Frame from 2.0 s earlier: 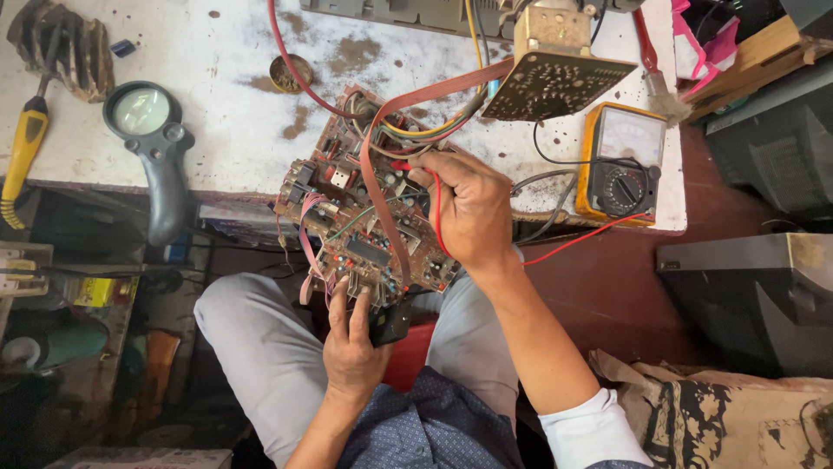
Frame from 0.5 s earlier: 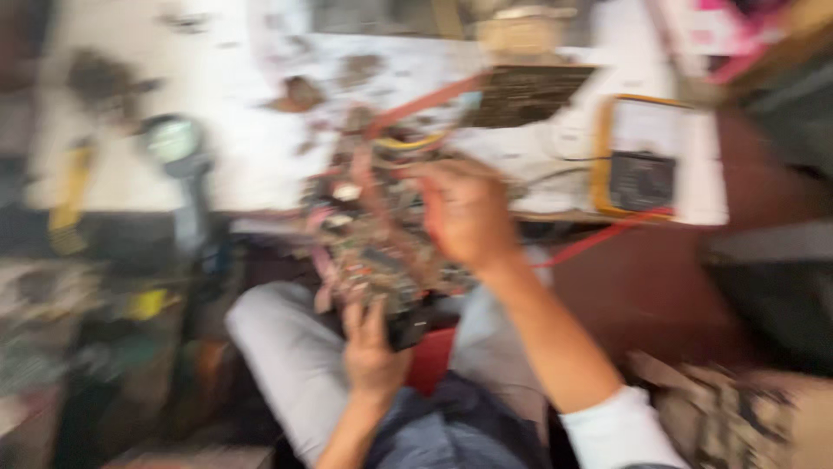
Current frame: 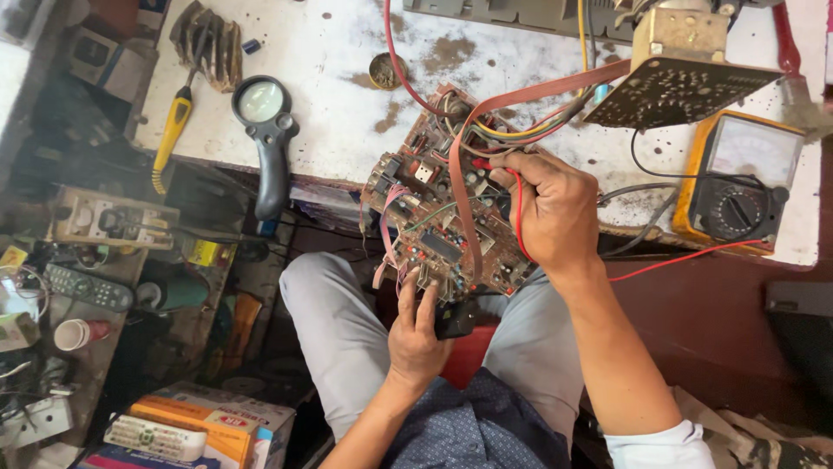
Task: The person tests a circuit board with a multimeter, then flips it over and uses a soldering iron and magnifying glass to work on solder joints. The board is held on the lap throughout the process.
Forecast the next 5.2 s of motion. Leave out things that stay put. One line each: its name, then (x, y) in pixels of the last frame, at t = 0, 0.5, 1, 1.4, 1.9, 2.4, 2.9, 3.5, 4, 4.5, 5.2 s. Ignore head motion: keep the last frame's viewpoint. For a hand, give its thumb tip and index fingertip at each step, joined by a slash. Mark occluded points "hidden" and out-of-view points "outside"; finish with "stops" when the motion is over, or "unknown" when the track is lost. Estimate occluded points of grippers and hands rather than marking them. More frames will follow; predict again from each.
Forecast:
red multimeter probe: (491, 164) (485, 167) (514, 167) (506, 166) (499, 163) (500, 161) (601, 170) (554, 153) (548, 142) (545, 139) (564, 151)
right hand: (509, 167)/(498, 155) (507, 171)/(493, 160) (530, 173)/(527, 159) (521, 168)/(518, 157) (511, 165)/(507, 156) (520, 166)/(511, 151) (626, 169)/(635, 163) (567, 159)/(575, 149) (549, 140)/(551, 128) (546, 138)/(551, 129) (585, 156)/(592, 150)

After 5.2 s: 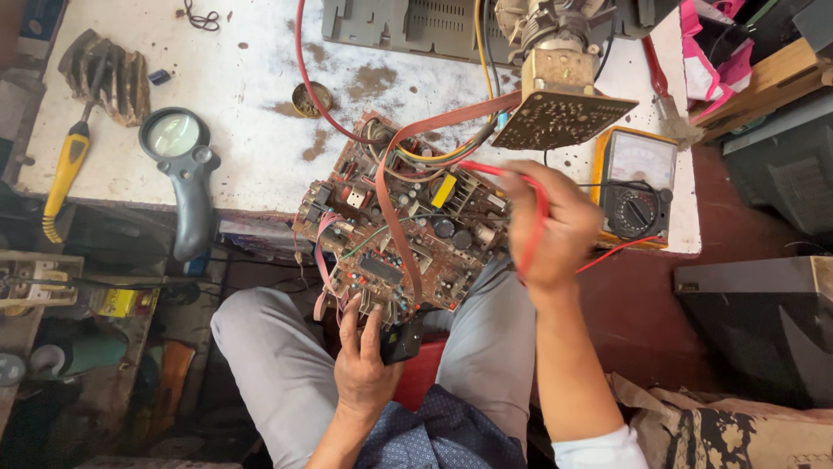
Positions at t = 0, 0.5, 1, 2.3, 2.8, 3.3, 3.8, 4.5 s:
red multimeter probe: (487, 169) (753, 207) (672, 193) (544, 201) (473, 174) (481, 166) (480, 162) (485, 160)
right hand: (506, 173)/(511, 167) (769, 224)/(771, 226) (630, 209)/(648, 213) (553, 213)/(564, 207) (468, 175)/(477, 166) (461, 164)/(473, 155) (459, 162)/(470, 150) (471, 159)/(481, 151)

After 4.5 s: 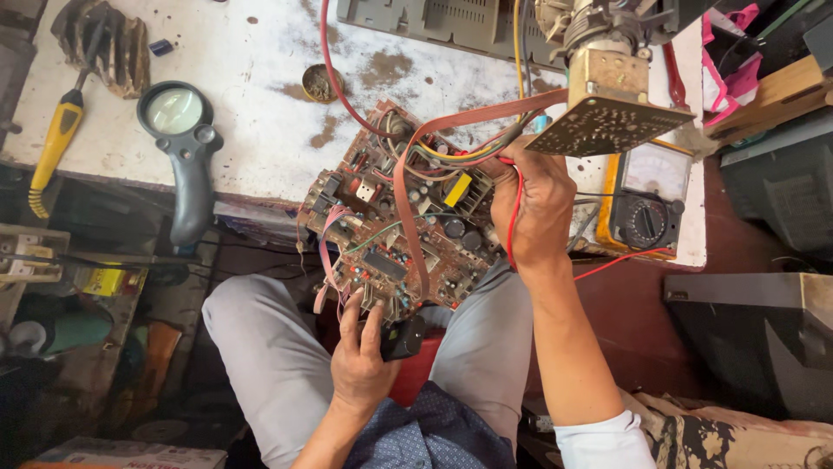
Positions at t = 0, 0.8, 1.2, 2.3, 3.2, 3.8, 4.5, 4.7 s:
brown circuit board: (402, 223) (402, 222) (398, 223) (398, 219) (394, 219) (387, 224) (379, 221) (386, 224)
red multimeter probe: (502, 159) (504, 159) (503, 159) (502, 157) (493, 156) (484, 158) (471, 160) (482, 159)
right hand: (488, 157)/(500, 150) (485, 156)/(499, 148) (482, 155)/(500, 150) (485, 155)/(497, 146) (482, 159)/(487, 151) (487, 165)/(476, 149) (482, 172)/(475, 148) (489, 161)/(491, 149)

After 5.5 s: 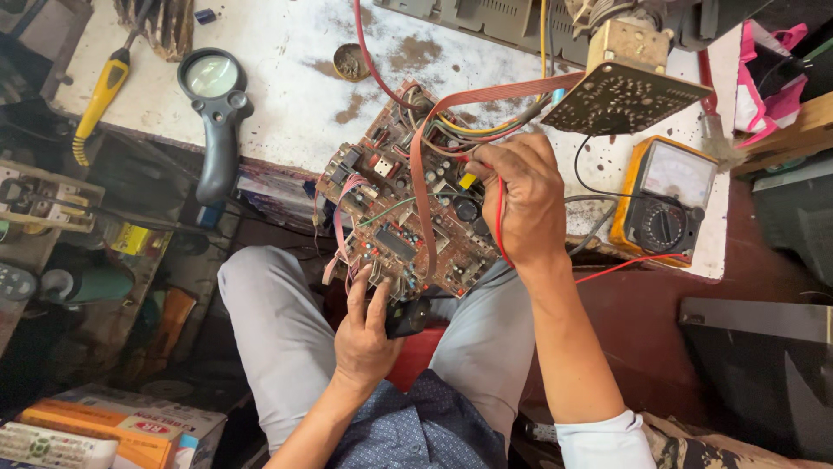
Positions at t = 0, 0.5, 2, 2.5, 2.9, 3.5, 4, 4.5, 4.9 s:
red multimeter probe: (476, 160) (473, 163) (466, 163) (462, 163) (467, 164) (461, 164) (458, 155) stops
right hand: (474, 164)/(476, 153) (471, 165)/(474, 155) (460, 167)/(459, 155) (465, 170)/(457, 157) (465, 165)/(463, 158) (473, 169)/(459, 161) (463, 162)/(451, 142) (461, 162)/(455, 153) (456, 164)/(447, 145)

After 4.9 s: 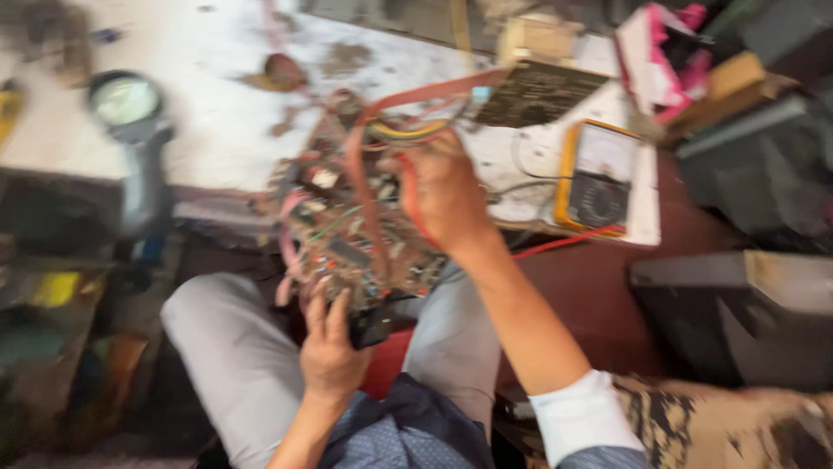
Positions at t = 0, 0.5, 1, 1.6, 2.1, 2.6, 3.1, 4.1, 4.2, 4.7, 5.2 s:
red multimeter probe: (398, 156) (392, 165) (473, 155) (481, 176) (381, 235) (405, 208) (467, 181) (506, 225) (510, 230) (510, 256) (437, 242)
right hand: (398, 166)/(386, 148) (389, 172)/(374, 138) (488, 154)/(498, 158) (498, 179)/(510, 181) (397, 258)/(394, 236) (428, 231)/(428, 211) (481, 190)/(491, 178) (526, 243)/(530, 229) (532, 250)/(531, 235) (527, 267)/(530, 266) (421, 272)/(426, 257)

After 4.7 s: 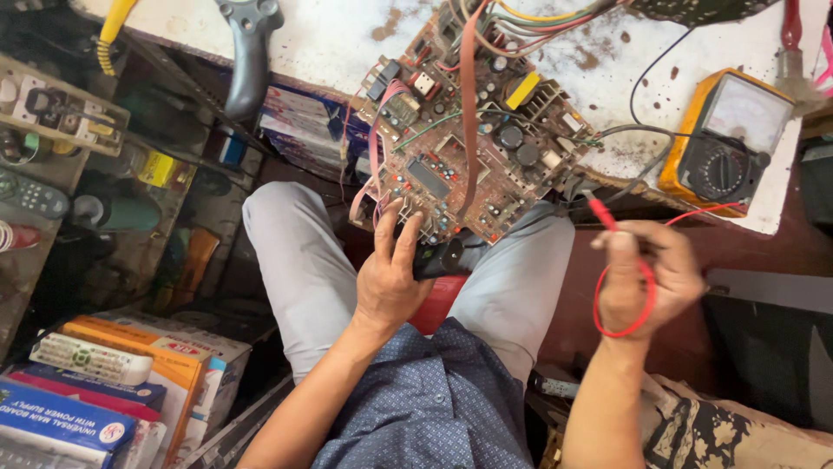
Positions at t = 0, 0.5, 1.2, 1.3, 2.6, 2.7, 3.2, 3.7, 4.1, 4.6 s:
red multimeter probe: (604, 216) (529, 183) (533, 162) (521, 177) (494, 166) (493, 165) (493, 163) (496, 168) (497, 167) (602, 160)
left hand: (428, 270)/(416, 213) (431, 263)/(412, 214) (444, 265)/(419, 214) (449, 266)/(421, 214) (454, 263)/(442, 218) (453, 262)/(443, 217) (452, 266)/(441, 217) (458, 273)/(438, 223) (459, 270)/(435, 221) (458, 268)/(431, 221)
right hand: (622, 231)/(624, 231) (502, 213)/(514, 196) (517, 184)/(534, 163) (518, 199)/(538, 180) (501, 173)/(494, 163) (498, 172)/(493, 161) (491, 167)/(490, 157) (497, 180)/(489, 166) (495, 181)/(484, 161) (630, 168)/(622, 164)

